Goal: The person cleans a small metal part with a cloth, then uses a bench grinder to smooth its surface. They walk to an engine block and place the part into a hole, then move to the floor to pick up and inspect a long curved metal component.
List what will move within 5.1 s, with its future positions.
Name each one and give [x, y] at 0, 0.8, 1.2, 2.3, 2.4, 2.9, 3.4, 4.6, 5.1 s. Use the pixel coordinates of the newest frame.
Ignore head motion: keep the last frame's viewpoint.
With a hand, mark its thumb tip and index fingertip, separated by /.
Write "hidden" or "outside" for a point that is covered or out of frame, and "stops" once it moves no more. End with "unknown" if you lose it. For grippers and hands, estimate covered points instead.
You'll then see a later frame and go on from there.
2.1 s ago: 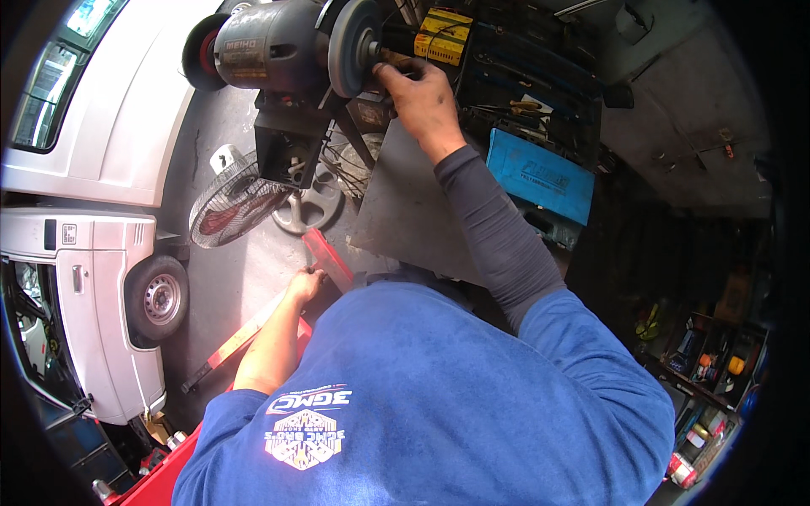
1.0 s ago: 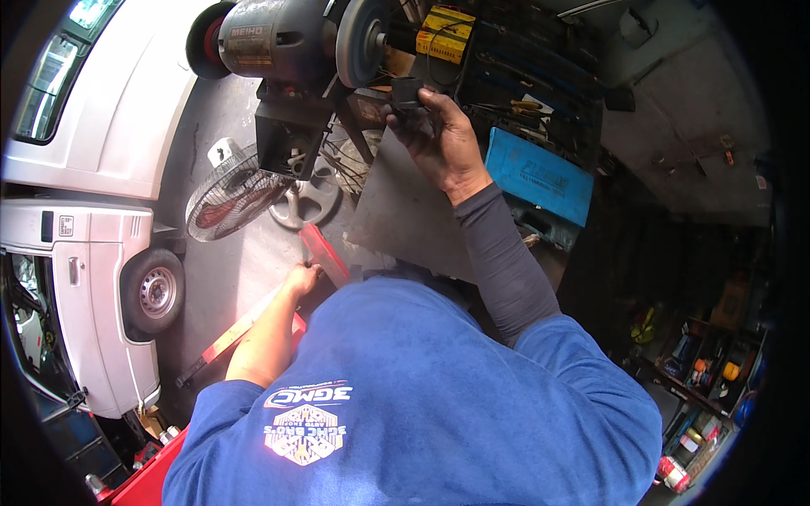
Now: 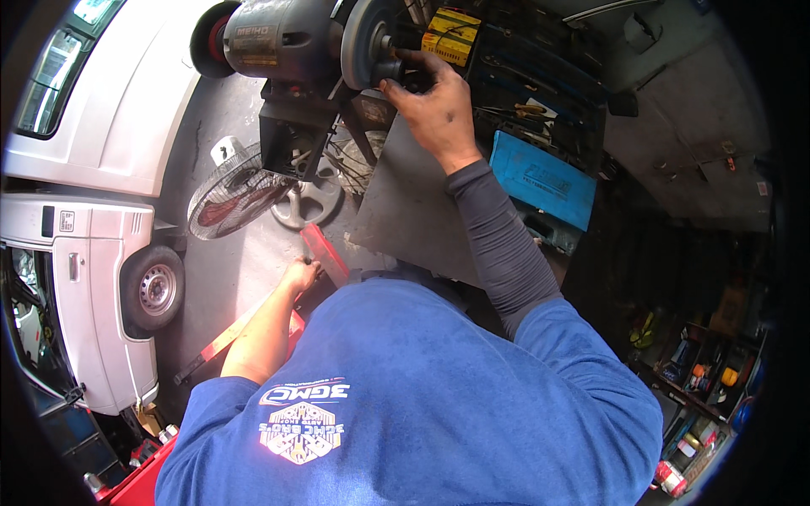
black rubber bushing: [395, 72] [390, 96] [401, 81] [405, 75] [405, 77] [408, 90] [404, 72] [410, 98] [405, 87]
right hand: [386, 85]/[400, 59] [396, 97]/[398, 79] [411, 80]/[409, 72] [384, 73]/[399, 77] [382, 76]/[398, 76] [425, 82]/[406, 82] [402, 84]/[407, 63] [432, 92]/[418, 85] [420, 70]/[397, 80]

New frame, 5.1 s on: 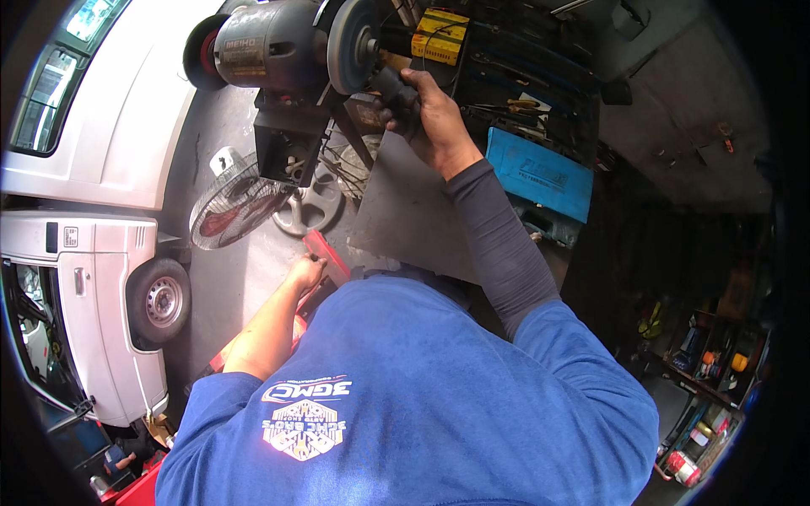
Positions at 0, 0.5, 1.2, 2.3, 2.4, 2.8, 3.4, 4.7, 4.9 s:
black rubber bushing: [394, 89] [393, 85] [385, 87] [386, 83] [382, 93] [391, 87] [378, 80] [382, 74] [377, 71]
left hand: [325, 259]/[316, 260] [326, 260]/[316, 260] [326, 258]/[319, 257] [330, 260]/[324, 258] [331, 259]/[329, 256] [329, 258]/[326, 256] [328, 258]/[319, 256] [332, 258]/[325, 251] [308, 234]/[300, 233]
right hand: [408, 71]/[386, 82] [379, 73]/[381, 82] [397, 85]/[383, 68] [368, 90]/[380, 86] [374, 94]/[382, 92] [408, 81]/[400, 77] [371, 80]/[385, 77] [372, 88]/[392, 62] [372, 89]/[385, 68]

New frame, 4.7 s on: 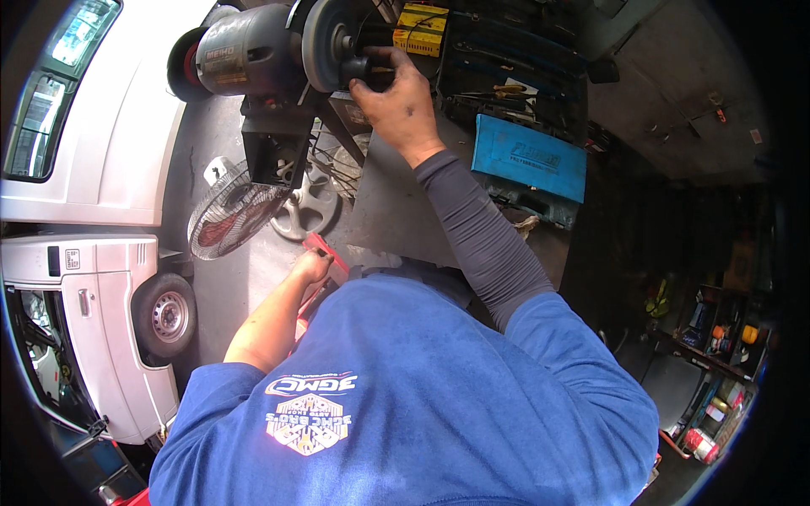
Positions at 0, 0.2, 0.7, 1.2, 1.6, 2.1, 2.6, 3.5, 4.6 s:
black rubber bushing: [361, 70] [355, 67] [486, 160] [477, 237] [498, 260] [607, 346] [640, 403] [635, 418] [623, 443]
black rubber bushing: [444, 178] [444, 178] [444, 178] [444, 178] [444, 178] [420, 149] [635, 372] [640, 395] [630, 429]
left hand: [332, 259]/[324, 252] [306, 236]/[298, 236] [304, 118]/[265, 103] [306, 120]/[263, 104] [414, 183]/[396, 144] [432, 161]/[422, 148] [648, 378]/[643, 368] [637, 407]/[636, 405] [630, 436]/[625, 432]
right hand: [352, 84]/[369, 57] [351, 84]/[363, 63] [482, 161]/[485, 156] [470, 240]/[479, 233] [495, 262]/[499, 248] [615, 355]/[609, 338] [638, 412]/[643, 401] [634, 422]/[633, 420] [627, 440]/[623, 442]

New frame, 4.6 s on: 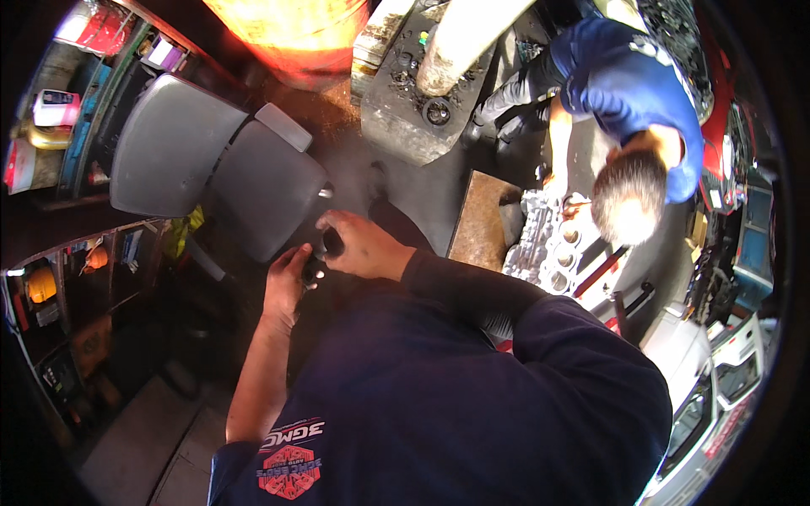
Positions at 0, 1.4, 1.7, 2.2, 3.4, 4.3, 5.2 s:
black rubber bushing: [330, 242] [431, 188] [437, 212] [437, 193] [430, 213] [436, 223] [403, 124]
black rubber bushing: [311, 268] hidden [426, 39] [449, 42] hidden hidden hidden
dirty grey rag: hidden [450, 42] [449, 35] [453, 38] [429, 48] [424, 68] [412, 54]
left hand: [309, 246]/[320, 252] [443, 45]/[440, 41] [435, 44]/[434, 39] [450, 48]/[451, 37] [431, 44]/[431, 34] [418, 72]/[421, 66] [397, 122]/[391, 127]
right hand: [325, 259]/[323, 227] [421, 170]/[425, 188] [421, 198]/[427, 217] [422, 177]/[426, 201] [415, 196]/[424, 222] [418, 212]/[430, 225] [408, 118]/[396, 129]

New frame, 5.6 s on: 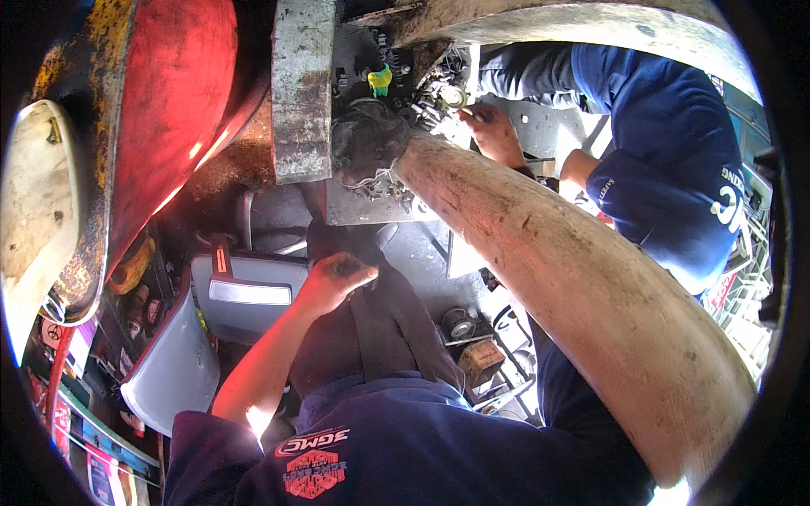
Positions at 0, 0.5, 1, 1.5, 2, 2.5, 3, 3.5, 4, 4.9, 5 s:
black rubber bushing: [363, 277] [352, 276] [350, 273] [361, 288] [445, 376] [535, 473] [547, 466] [553, 458] [513, 448] [393, 399] [382, 387]
black rubber bushing: [343, 268] [334, 270] [333, 266] [341, 278] [423, 374] [537, 475] [555, 466] [561, 455] [490, 419] hidden hidden
metal bolt with washer: hidden hidden [474, 102] [515, 138] [532, 352] [550, 471] [553, 467] [558, 454] [502, 414] [454, 295] [455, 274]
left hand: [375, 272]/[364, 277] [364, 269]/[351, 278] [362, 266]/[351, 275] [370, 283]/[360, 280] [450, 380]/[451, 362] [542, 474]/[552, 465] [552, 467]/[556, 461] [557, 459]/[560, 453] [501, 418]/[497, 410] [403, 391]/[395, 375] [391, 383]/[382, 365]
right hand: [458, 121]/[466, 107] [443, 103]/[453, 104] [449, 94]/[457, 94] [499, 136]/[508, 131] [525, 359]/[546, 353] [540, 475]/[560, 472] [544, 473]/[553, 468] [551, 457]/[557, 453] [501, 422]/[505, 410] [451, 304]/[443, 295] [452, 282]/[443, 276]

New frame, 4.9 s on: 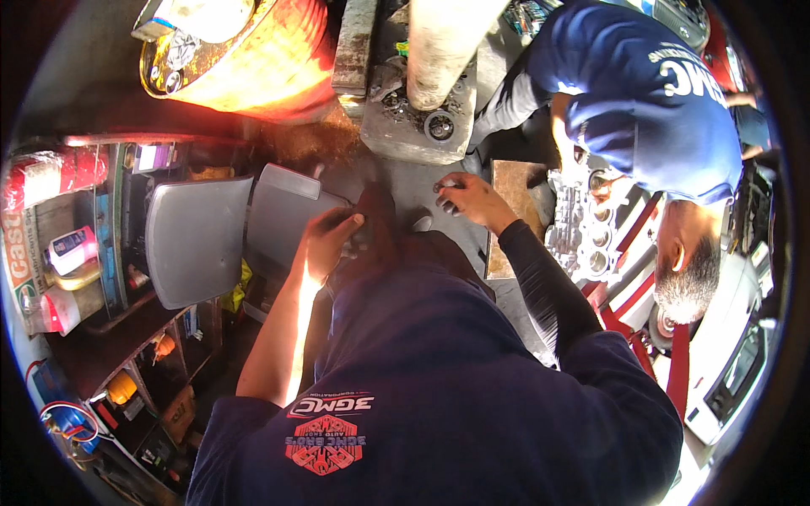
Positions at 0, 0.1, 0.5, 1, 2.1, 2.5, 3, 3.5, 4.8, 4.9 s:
metal bolt with washer: [447, 187] [452, 176] [479, 130] hidden hidden hidden hidden hidden hidden hidden
round metal radiator cap: [457, 60] [457, 60] [457, 60] [457, 60] [457, 60] [457, 60] [465, 64] [464, 59] [430, 76] [430, 76]
left hand: [363, 218]/[365, 217] [358, 216]/[359, 211] [324, 171]/[319, 173] [313, 154]/[304, 152] [324, 148]/[316, 146] [324, 148]/[316, 145] [321, 146]/[313, 143] [319, 145]/[310, 143] stops
right hand: [442, 192]/[439, 191] [448, 179]/[443, 181] [475, 114]/[476, 117] [450, 71]/[460, 68] [463, 51]/[469, 51] [468, 53]/[468, 55] [473, 66]/[480, 60] [475, 64]/[471, 63] [463, 57]/[459, 52] [456, 58]/[456, 54]

